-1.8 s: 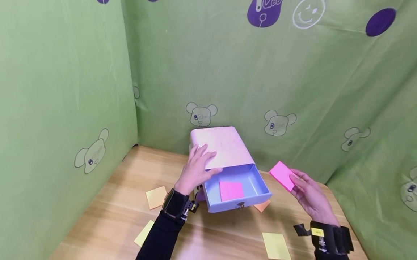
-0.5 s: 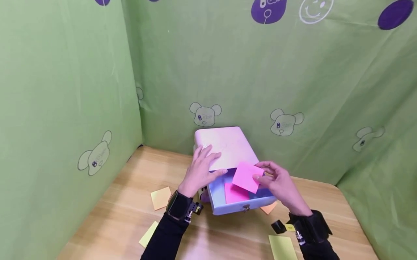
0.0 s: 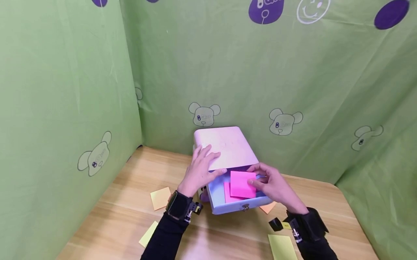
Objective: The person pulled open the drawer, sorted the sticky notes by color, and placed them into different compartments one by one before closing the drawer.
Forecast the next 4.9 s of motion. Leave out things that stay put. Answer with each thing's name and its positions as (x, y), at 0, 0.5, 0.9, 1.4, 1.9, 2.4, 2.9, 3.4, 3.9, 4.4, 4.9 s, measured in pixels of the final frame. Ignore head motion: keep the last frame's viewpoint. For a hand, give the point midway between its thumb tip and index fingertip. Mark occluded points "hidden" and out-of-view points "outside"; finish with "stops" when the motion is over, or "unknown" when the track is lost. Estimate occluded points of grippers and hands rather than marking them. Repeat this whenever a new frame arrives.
right hand: (258, 178) (255, 181) (254, 182) (253, 182) (253, 182) (253, 183) (256, 184) (258, 182) (268, 179) (268, 194) (260, 211)

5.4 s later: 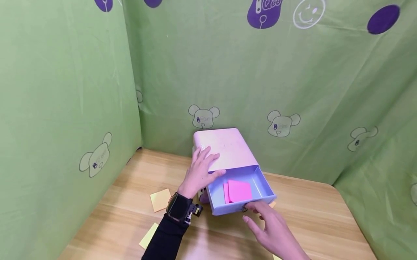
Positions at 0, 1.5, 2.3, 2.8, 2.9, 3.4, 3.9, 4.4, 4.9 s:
light blue drawer: (242, 204) (236, 181) (234, 175) stops
purple drawer: hidden (223, 189) (223, 189) (223, 189) (223, 189) (223, 189) (227, 187) (228, 190) (230, 194)
right hand: (255, 211) (242, 192) (239, 186) (237, 183) (237, 183) (241, 192) (236, 197) (237, 202) (241, 208)

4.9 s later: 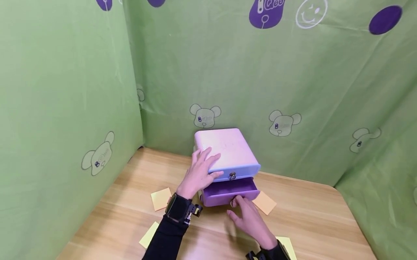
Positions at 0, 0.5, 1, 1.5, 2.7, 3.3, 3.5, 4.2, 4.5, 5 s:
purple drawer: (230, 194) (232, 198) (233, 201) (234, 203) stops
right hand: (241, 208) (244, 214) (247, 222) (248, 225) (279, 183) (277, 185) (275, 187) (274, 195) stops

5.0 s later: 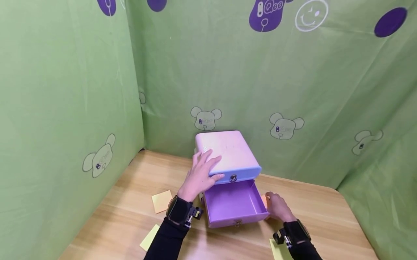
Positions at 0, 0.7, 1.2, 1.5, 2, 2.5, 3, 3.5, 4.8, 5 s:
orange sticky note pad: (265, 201) (268, 205) (270, 207) (271, 203) (280, 187) (281, 174) (266, 174) (247, 186) (235, 202) (234, 203)
right hand: (275, 200) (276, 206) (280, 205) (286, 199) (297, 184) (297, 173) (284, 169) (263, 179) (248, 196) (248, 197)

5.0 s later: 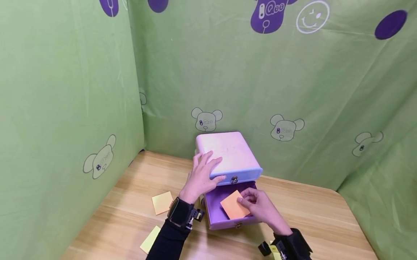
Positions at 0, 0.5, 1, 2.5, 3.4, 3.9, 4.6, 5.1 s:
right hand: (249, 198) (249, 198) (249, 198) (256, 170) (242, 166) (244, 164) (244, 163) unknown

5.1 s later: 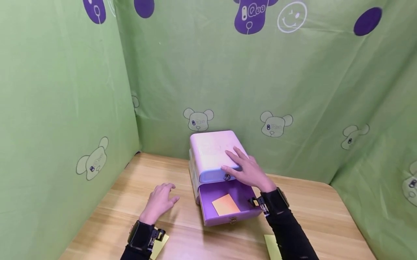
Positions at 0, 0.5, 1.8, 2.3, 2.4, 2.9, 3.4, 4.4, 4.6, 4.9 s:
left hand: (188, 191) (178, 202) (177, 204) (176, 201) (176, 200) (176, 199) (175, 200) (172, 201) stops

